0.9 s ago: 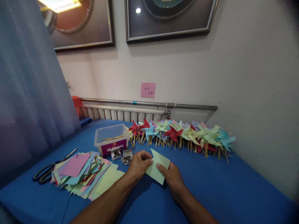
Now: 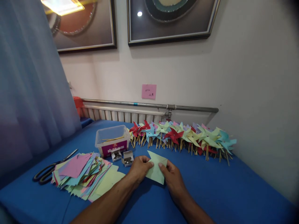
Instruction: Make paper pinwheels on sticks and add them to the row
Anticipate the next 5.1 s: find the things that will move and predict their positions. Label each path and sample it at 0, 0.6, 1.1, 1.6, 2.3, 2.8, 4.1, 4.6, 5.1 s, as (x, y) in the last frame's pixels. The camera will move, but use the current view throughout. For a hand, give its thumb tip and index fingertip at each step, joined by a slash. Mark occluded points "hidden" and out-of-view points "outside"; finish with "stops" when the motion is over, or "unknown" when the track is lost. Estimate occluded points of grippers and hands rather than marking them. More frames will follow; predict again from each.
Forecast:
right hand: (157, 161)/(156, 161) (159, 160)/(158, 163) (157, 162)/(158, 164) (158, 161)/(160, 163) (156, 162)/(160, 164) (156, 162)/(159, 163) (158, 159)/(160, 162) (158, 161)/(161, 158) (156, 163)/(160, 157)

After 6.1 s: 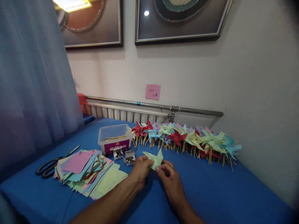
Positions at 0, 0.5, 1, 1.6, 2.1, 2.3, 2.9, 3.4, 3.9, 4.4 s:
light green pinwheel paper: (156, 160) (156, 160) (158, 162) (160, 166) (161, 165) (160, 166) (160, 166) (160, 166) (161, 164) (163, 164)
left hand: (156, 161)/(152, 160) (156, 163)/(152, 162) (159, 164)/(153, 164) (161, 165)/(157, 167) (161, 166)/(156, 167) (162, 168)/(157, 168) (159, 166)/(157, 169) (160, 165)/(158, 169) (153, 157)/(153, 161) (132, 157)/(131, 158)
right hand: (156, 165)/(156, 171) (156, 165)/(158, 174) (157, 167)/(159, 174) (158, 163)/(157, 162) (160, 163)/(159, 163) (159, 163)/(158, 163) (160, 162)/(158, 162) (159, 163)/(158, 162) (161, 161)/(161, 161) (161, 162)/(161, 161)

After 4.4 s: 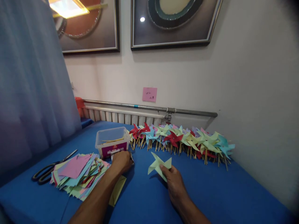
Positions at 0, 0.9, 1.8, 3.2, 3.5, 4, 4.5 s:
left hand: (130, 160)/(129, 160) (126, 155)/(125, 158) (142, 171)/(141, 174) (143, 179)/(147, 183) (149, 167)/(150, 170) (152, 170)/(155, 172) (152, 169)/(153, 170)

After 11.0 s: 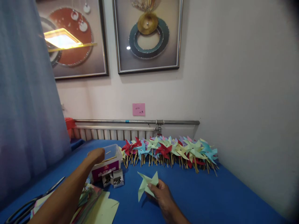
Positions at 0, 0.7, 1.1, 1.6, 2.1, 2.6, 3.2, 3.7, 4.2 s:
light green pinwheel paper: (147, 184) (152, 177) stops
thin wooden stick: hidden (138, 170) (143, 182) (145, 185) stops
right hand: (147, 182)/(147, 179) (151, 177)/(153, 176) stops

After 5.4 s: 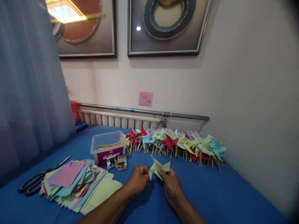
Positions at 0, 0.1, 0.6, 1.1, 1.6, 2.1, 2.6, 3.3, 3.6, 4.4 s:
light green pinwheel paper: (158, 168) (158, 168) (158, 167) (158, 167) (158, 167) (159, 167) (160, 165) (161, 163) (161, 163) (154, 153)
small metal thumbtack: hidden hidden hidden hidden hidden hidden hidden (162, 162) (161, 162) (154, 153)
thin wooden stick: hidden hidden hidden hidden hidden hidden (154, 173) (154, 172) (154, 172) (149, 166)
left hand: (150, 177)/(149, 178) (150, 177)/(149, 178) (148, 176)/(149, 177) (150, 175)/(148, 178) (151, 174)/(148, 178) (153, 173)/(149, 178) (154, 176)/(150, 179) (152, 178)/(150, 181) (153, 178)/(150, 180) (151, 170)/(147, 173)

